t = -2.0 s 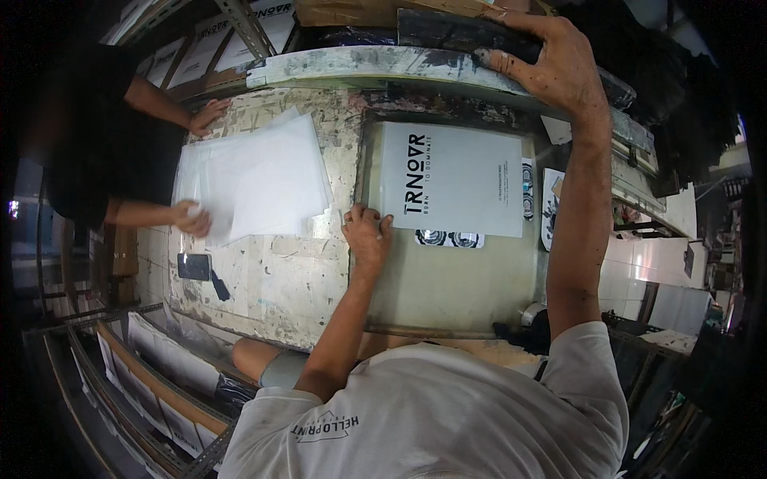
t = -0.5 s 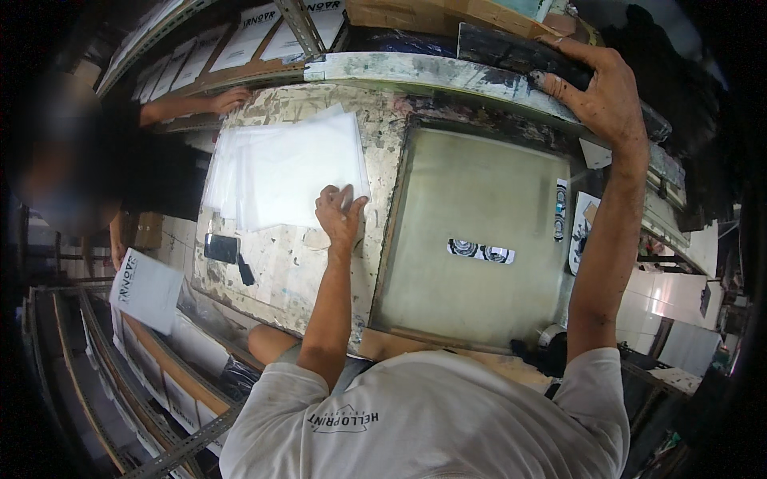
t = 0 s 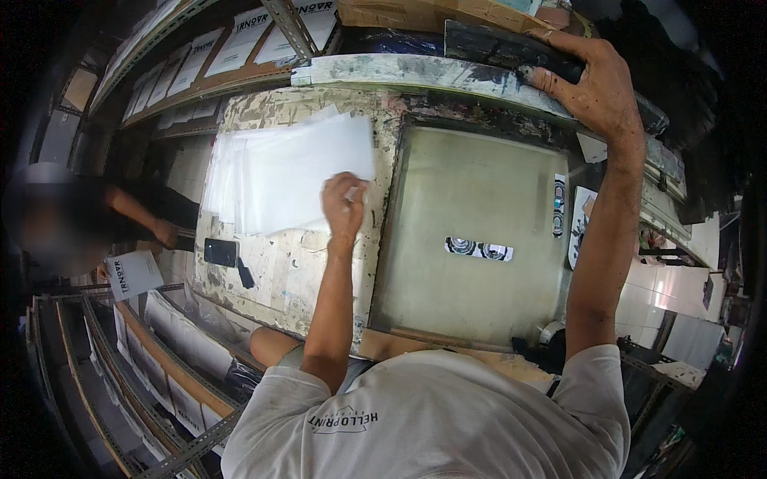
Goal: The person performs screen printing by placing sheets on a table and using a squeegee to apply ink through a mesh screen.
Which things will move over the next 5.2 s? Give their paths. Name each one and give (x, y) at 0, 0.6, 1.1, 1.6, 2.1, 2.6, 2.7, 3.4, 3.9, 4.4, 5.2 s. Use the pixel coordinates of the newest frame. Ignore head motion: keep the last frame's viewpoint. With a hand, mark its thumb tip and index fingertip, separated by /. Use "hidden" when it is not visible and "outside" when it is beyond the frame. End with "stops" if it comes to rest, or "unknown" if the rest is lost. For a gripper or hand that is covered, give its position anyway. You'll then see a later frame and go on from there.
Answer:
screen printing frame: (461, 81) (492, 85) (496, 87) (490, 96) (469, 175) (466, 182) (462, 182) (464, 181) (463, 182) (465, 182) (476, 126)
black squeegee: (537, 55) (539, 58) (537, 58) (535, 65) (504, 220) (489, 115) (489, 138) (490, 246) (499, 152) (497, 135) (542, 110)
translucent white sheet: (309, 171) (467, 179) (476, 185) (486, 191) hidden hidden hidden hidden hidden hidden (486, 200)
left hand: (364, 187)/(362, 184) (490, 213)/(497, 190) unknown
right hand: (531, 82)/(548, 43) (521, 74)/(536, 38) (520, 73)/(537, 38) (514, 84)/(534, 45) (499, 229)/(493, 205) (483, 118)/(478, 103) (481, 142)/(474, 128) (478, 245)/(469, 217) (495, 162)/(485, 127) (493, 139)/(481, 116) (514, 127)/(520, 75)

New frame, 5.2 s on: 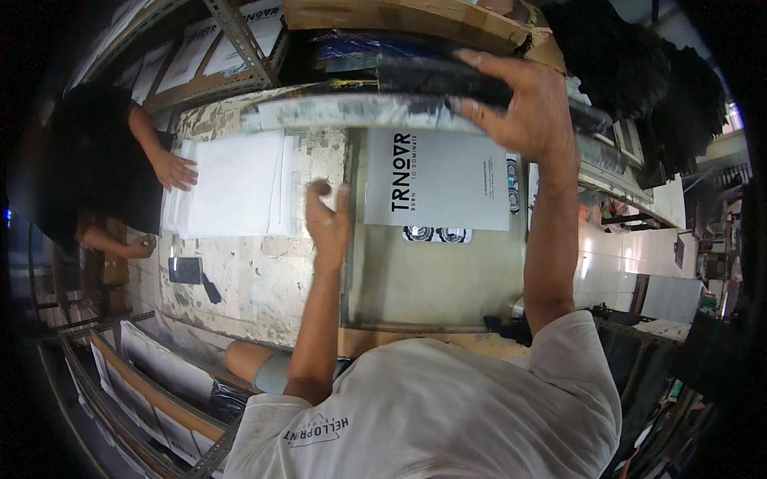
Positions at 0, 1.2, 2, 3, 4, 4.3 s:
screen printing frame: (422, 110) (409, 68) (411, 61) (411, 66) (439, 66) (439, 66)
black squeegee: (485, 89) (478, 42) (475, 35) stops
translucent white sheet: (437, 180) (275, 196) (114, 359) hidden hidden hidden
translucent white sheet: (237, 186) hidden (231, 185) (234, 183) (427, 173) (437, 178)
left hand: (344, 188)/(326, 182) (218, 249)/(210, 251) (270, 212)/(264, 209) (262, 207)/(259, 204) (453, 202)/(459, 177) (464, 213)/(471, 188)
right hand: (459, 107)/(462, 58) (471, 63)/(484, 25) (470, 57)/(482, 22) (469, 59)/(480, 25) (457, 50)/(472, 17) (458, 48)/(476, 18)

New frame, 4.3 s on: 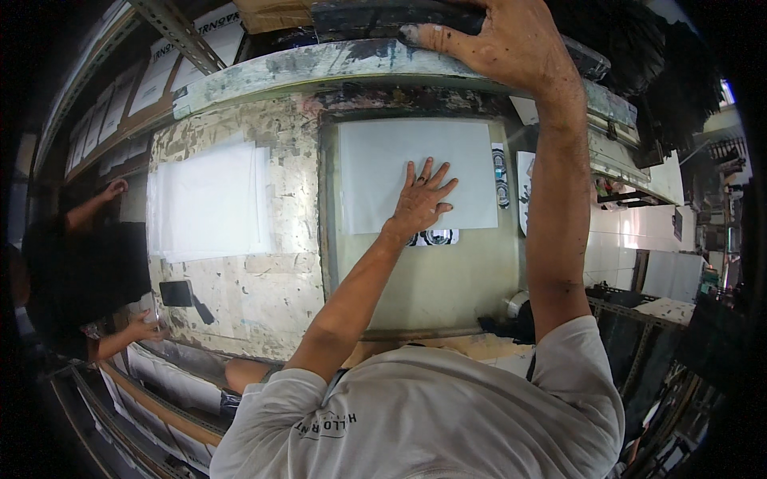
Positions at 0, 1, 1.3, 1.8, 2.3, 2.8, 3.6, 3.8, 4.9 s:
screen printing frame: (395, 62) (396, 167) (399, 172) (394, 172) (398, 168) (383, 160) (366, 52) (363, 51) (349, 60)
black squeegee: (437, 19) (440, 213) (434, 229) (425, 110) (426, 131) (453, 185) (441, 11) stops
translucent white sheet: (418, 175) hidden hidden hidden hidden (394, 233) (391, 179) (315, 180) (125, 334)
left hand: (450, 209)/(456, 182) (313, 260)/(278, 235) (333, 272)/(291, 244) (332, 275)/(294, 250) (327, 274)/(293, 250) (280, 225)/(229, 209) (324, 209)/(327, 216) (254, 237)/(258, 237) (250, 231)/(246, 228)
right hand: (416, 38)/outside (425, 220)/(415, 187) (426, 246)/(405, 208) (413, 123)/(400, 89) (415, 133)/(397, 116) (426, 217)/(420, 155) (433, 36)/outside (435, 35)/outside (455, 26)/outside

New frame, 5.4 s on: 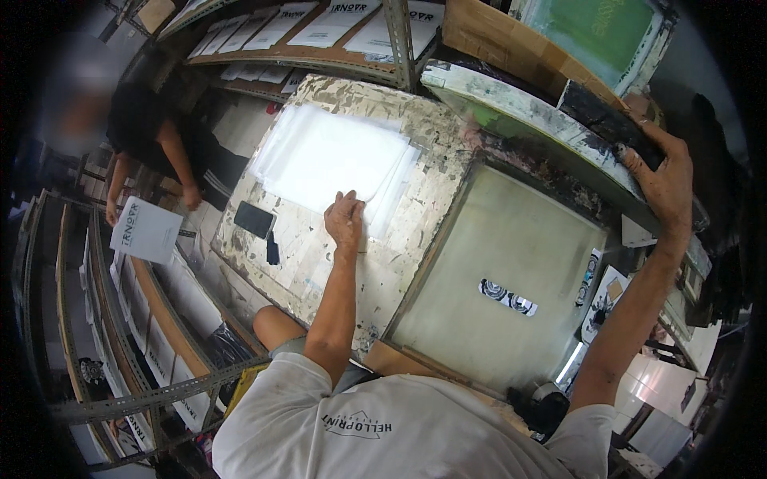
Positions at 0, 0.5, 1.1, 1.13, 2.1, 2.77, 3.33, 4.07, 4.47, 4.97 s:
screen printing frame: (542, 132) (552, 127) (585, 150) (587, 152) (565, 208) (518, 234) (513, 232) (538, 225) (570, 176) (566, 145)
black squeegee: (617, 129) (616, 129) (627, 143) (627, 143) (604, 192) (521, 285) (559, 181) (555, 292) (620, 173) (622, 143)
translucent white sheet: (338, 163) (440, 220) (532, 242) (533, 244) (547, 260) hidden hidden hidden (546, 249) (526, 237)
left hand: (362, 205)/(358, 201) (451, 251)/(449, 229) (529, 281)/(544, 258) (529, 282)/(544, 260) (490, 231)/(442, 170) (416, 287)/(393, 248) (415, 291)/(392, 253) (415, 243)/(382, 207) (455, 251)/(444, 243) (420, 225)/(416, 228)
right hand: (621, 152)/(642, 126) (615, 149)/(631, 116) (615, 140)/(631, 118) (613, 140)/(630, 118) (588, 205)/(604, 166) (508, 292)/(513, 257) (552, 180)/(550, 157) (527, 298)/(545, 259) (598, 181)/(615, 145) (608, 155)/(627, 127)

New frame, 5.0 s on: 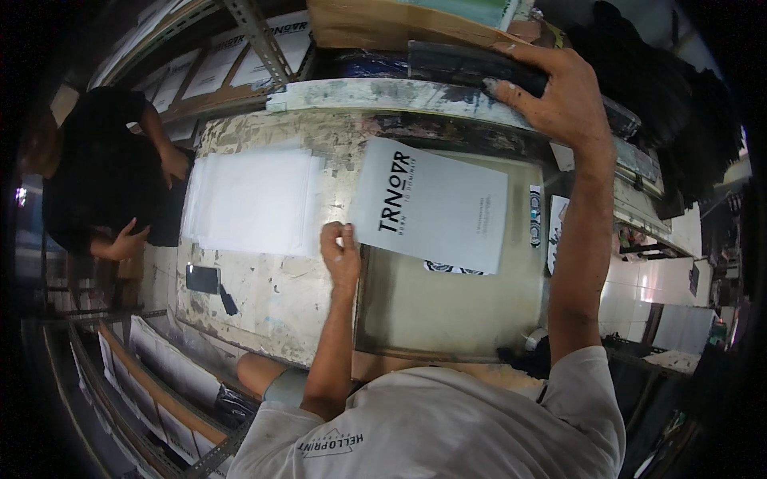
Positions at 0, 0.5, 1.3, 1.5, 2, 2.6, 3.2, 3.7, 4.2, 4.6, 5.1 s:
screen printing frame: (443, 98) (437, 96) (429, 90) (432, 90) (429, 92) (437, 94) (470, 101) (461, 111) (446, 198) (442, 200) (436, 202)
black squeegee: (506, 72) (503, 71) (501, 69) (504, 68) (500, 69) (508, 69) (506, 69) (503, 78) (479, 241) (467, 242) (467, 133)
translucent white sheet: (431, 206) (280, 210) (110, 336) (110, 336) (110, 336) hidden hidden hidden hidden hidden hidden
translucent white sheet: (255, 201) (256, 201) (256, 200) (257, 198) (254, 197) (369, 204) (461, 206) (463, 207) hidden hidden hidden
left hand: (347, 228)/(344, 232) (226, 263)/(219, 266) (292, 232)/(288, 228) (290, 227)/(287, 224) (282, 217)/(282, 216) (407, 239)/(407, 218) (492, 253)/(502, 235) (478, 238)/(477, 208) (356, 277)/(320, 243) (364, 287)/(332, 262) (366, 290)/(333, 264)
right hand: (492, 90)/(507, 54) (502, 92)/(512, 53) (502, 90)/(519, 52) (505, 89)/(520, 53) (500, 88)/(517, 55) (498, 86)/(511, 49) (487, 83)/(511, 50) (489, 97)/(503, 60) (466, 249)/(463, 219) (460, 248)/(449, 215) (464, 140)/(456, 112)

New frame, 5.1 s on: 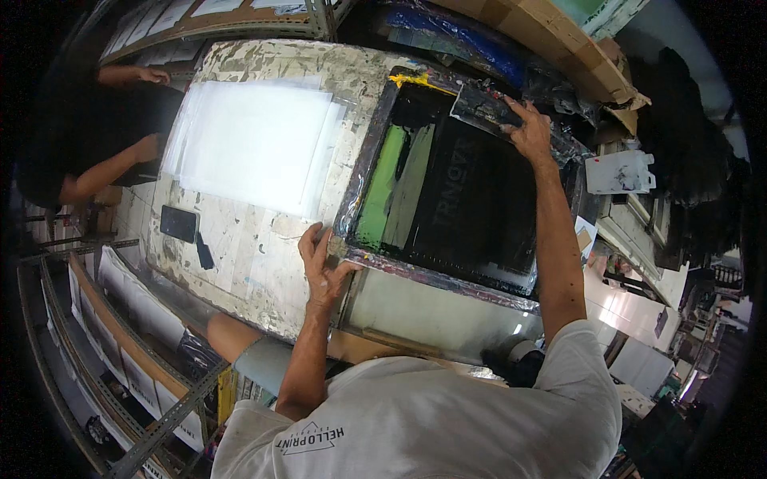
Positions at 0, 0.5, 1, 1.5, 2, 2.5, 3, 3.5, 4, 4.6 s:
screen printing frame: (461, 187) (474, 188) (530, 166) (558, 100) (523, 69) (512, 64) (512, 63) (529, 72) (577, 108) (565, 112)
black squeegee: (509, 122) (504, 224) (594, 174) (621, 99) (606, 76) (610, 73) (608, 71) (615, 74) (626, 98) (616, 101)
translucent white sheet: hidden hidden (513, 242) (512, 215) (374, 197) (65, 358) (65, 358) (65, 358) (65, 358) hidden
translucent white sheet: (254, 146) (254, 146) (254, 146) (254, 146) (254, 143) (254, 140) (254, 138) (377, 175) (479, 192) (490, 201)
left hand: (363, 264)/(332, 229) (352, 254)/(323, 223) (382, 186)/(359, 170) (408, 207)/(402, 210) (250, 195)/(254, 196) (275, 184)/(261, 170) (285, 180)/(281, 178) (412, 214)/(409, 186) (490, 244)/(507, 220) (494, 242)/(506, 212)
right hand: (504, 128)/(505, 97) (496, 223)/(487, 199) (560, 198)/(593, 139) (611, 117)/(629, 82) (607, 104)/(627, 72) (613, 104)/(628, 70) (611, 103)/(630, 68) (615, 103)/(635, 71) (613, 97)/(622, 78) (602, 112)/(616, 89)

